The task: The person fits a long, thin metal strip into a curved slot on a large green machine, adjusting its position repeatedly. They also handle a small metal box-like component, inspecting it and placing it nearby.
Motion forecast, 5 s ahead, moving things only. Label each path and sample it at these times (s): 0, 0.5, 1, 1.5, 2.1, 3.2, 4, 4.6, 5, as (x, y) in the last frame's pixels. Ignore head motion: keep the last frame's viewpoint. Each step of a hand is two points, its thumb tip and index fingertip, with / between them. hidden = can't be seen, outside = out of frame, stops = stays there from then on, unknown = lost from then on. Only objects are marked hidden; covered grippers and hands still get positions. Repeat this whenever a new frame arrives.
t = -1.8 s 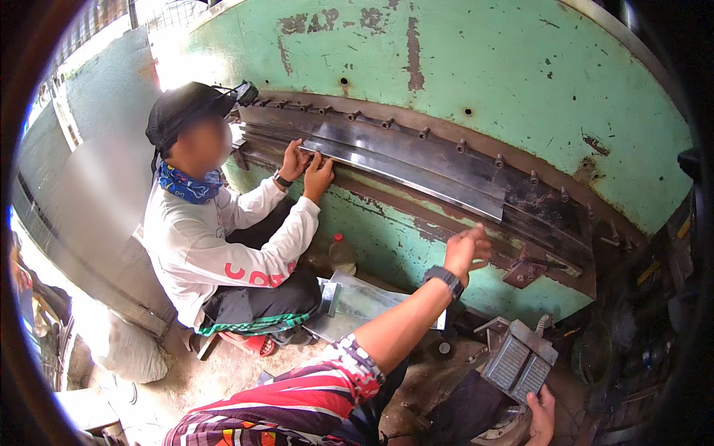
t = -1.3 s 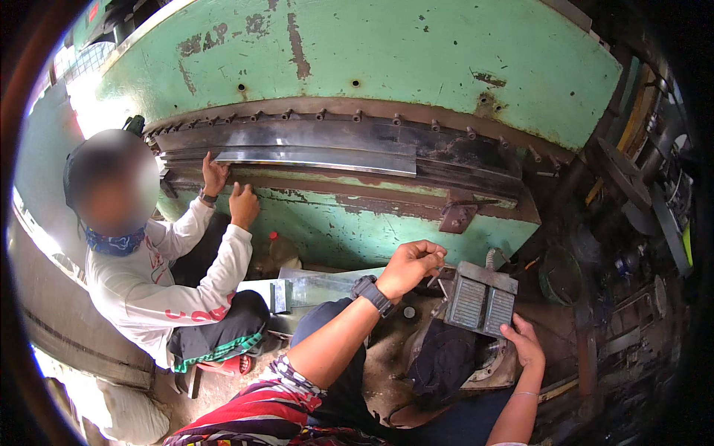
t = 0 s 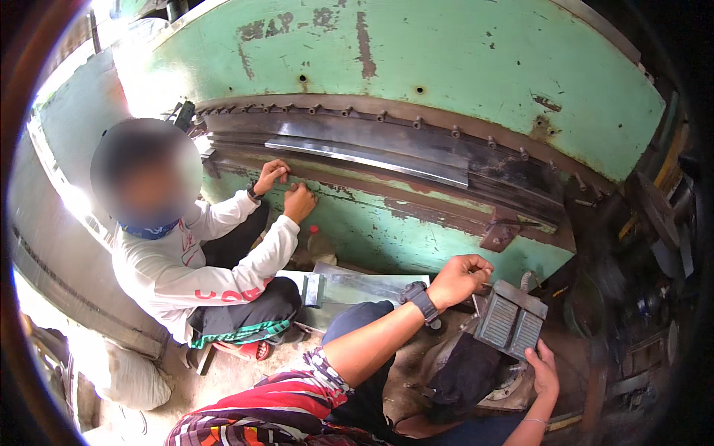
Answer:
long shiny sheet metal strip: (368, 157) (368, 157) (368, 157) (368, 157) (368, 157) (368, 157) (373, 153) (312, 144) (286, 142)
left hand: (489, 272)/(493, 272) (489, 270)/(492, 269) (488, 270)/(491, 269) (489, 271)/(492, 267) (486, 267)/(488, 265) (446, 211)/(438, 205) (389, 161)/(381, 161) (332, 142)/(326, 146) (303, 141)/(302, 144)
right hand: (527, 351)/(531, 339) (527, 350)/(531, 336) (526, 350)/(532, 336) (527, 351)/(532, 336) (527, 350)/(533, 338) (484, 348)/(492, 334) (485, 348)/(492, 335) (487, 349)/(494, 336) (531, 343)/(537, 334)

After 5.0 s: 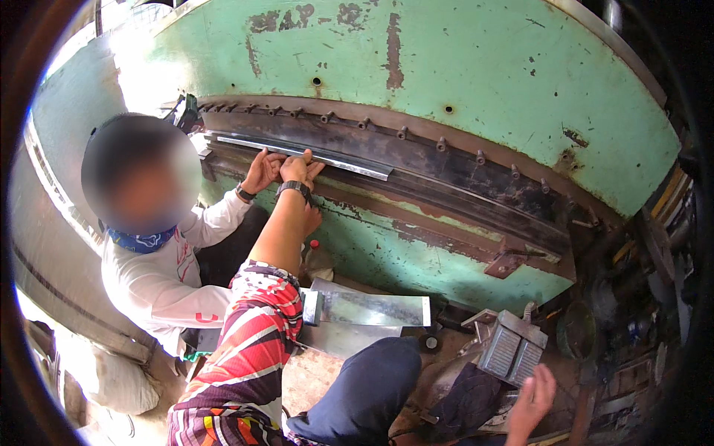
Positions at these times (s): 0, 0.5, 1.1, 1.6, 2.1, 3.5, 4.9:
long shiny sheet metal strip: (301, 153) (303, 147) (291, 145) (281, 141) stops
left hand: (320, 152)/(318, 155) (312, 144)/(313, 150) (341, 151)/(343, 159) (315, 145)/(319, 151) stops
right hand: (533, 385)/(540, 376) (559, 389)/(551, 390) (543, 383)/(542, 382) (545, 382)/(543, 381) (540, 381)/(541, 379) stops

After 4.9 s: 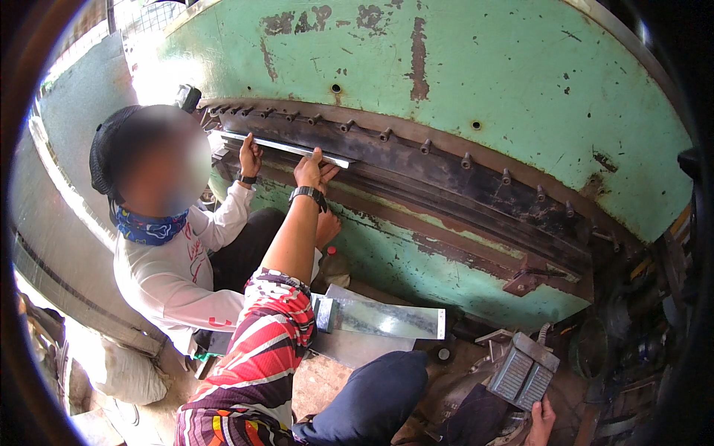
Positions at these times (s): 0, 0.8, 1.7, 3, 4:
right hand: (538, 402)/(543, 394) (538, 401)/(543, 393) (538, 403)/(544, 395) (537, 404)/(543, 395) (497, 392)/(511, 379)

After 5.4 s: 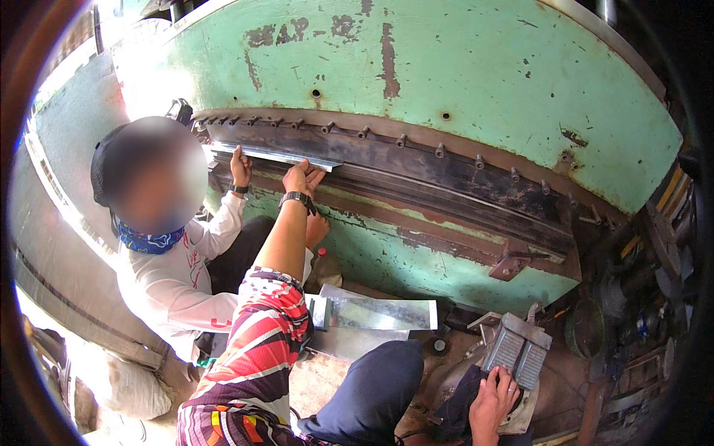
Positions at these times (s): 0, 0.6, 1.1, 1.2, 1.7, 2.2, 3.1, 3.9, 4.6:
long shiny sheet metal strip: (270, 155) (281, 156) (310, 162) (285, 164) (362, 188) (457, 247) (531, 293) (514, 289) (503, 298)
left hand: (304, 159)/(308, 161) (317, 162)/(316, 164) (347, 173)/(346, 174) (342, 178)/(341, 177) (396, 210)/(397, 204) (474, 269)/(484, 262) (495, 321)/(473, 279) (483, 289)/(483, 287) (485, 300)/(478, 292)
right hand: (484, 385)/(498, 371) (486, 386)/(500, 372) (494, 384)/(508, 371) (493, 378)/(505, 365) (492, 359)/(511, 340) (498, 296)/(506, 287) (551, 290)/(558, 287) (505, 300)/(511, 276) (501, 306)/(504, 295)

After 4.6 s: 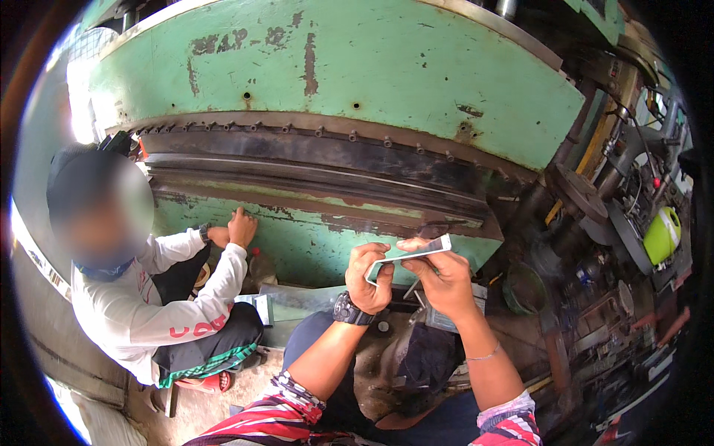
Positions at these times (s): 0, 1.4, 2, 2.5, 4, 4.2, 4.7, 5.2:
long shiny sheet metal strip: (408, 254) (413, 237) (371, 206) (330, 191) (313, 181) (314, 182) (309, 182) hidden
left hand: (392, 261)/(382, 253) (400, 253)/(405, 233) (368, 223)/(324, 215) (333, 195)/(321, 188) (378, 191)/(372, 198) (380, 191)/(376, 197) (383, 192)/(377, 198) (375, 190)/(374, 193)
right hand: (407, 262)/(408, 251) (409, 248)/(419, 240) (440, 222)/(435, 218) (389, 205)/(382, 203) (506, 304)/(505, 298) (506, 316)/(506, 313) (481, 334)/(485, 330) (477, 345)/(483, 345)

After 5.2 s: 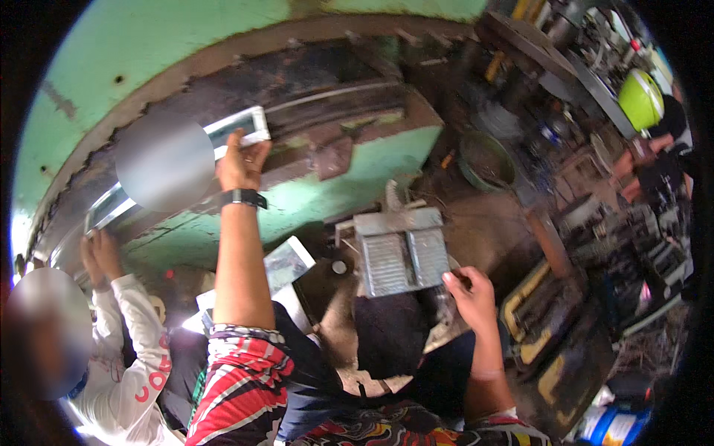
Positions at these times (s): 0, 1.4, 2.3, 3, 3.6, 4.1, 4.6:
right hand: (447, 278)/(458, 272) (445, 281)/(453, 252) stops

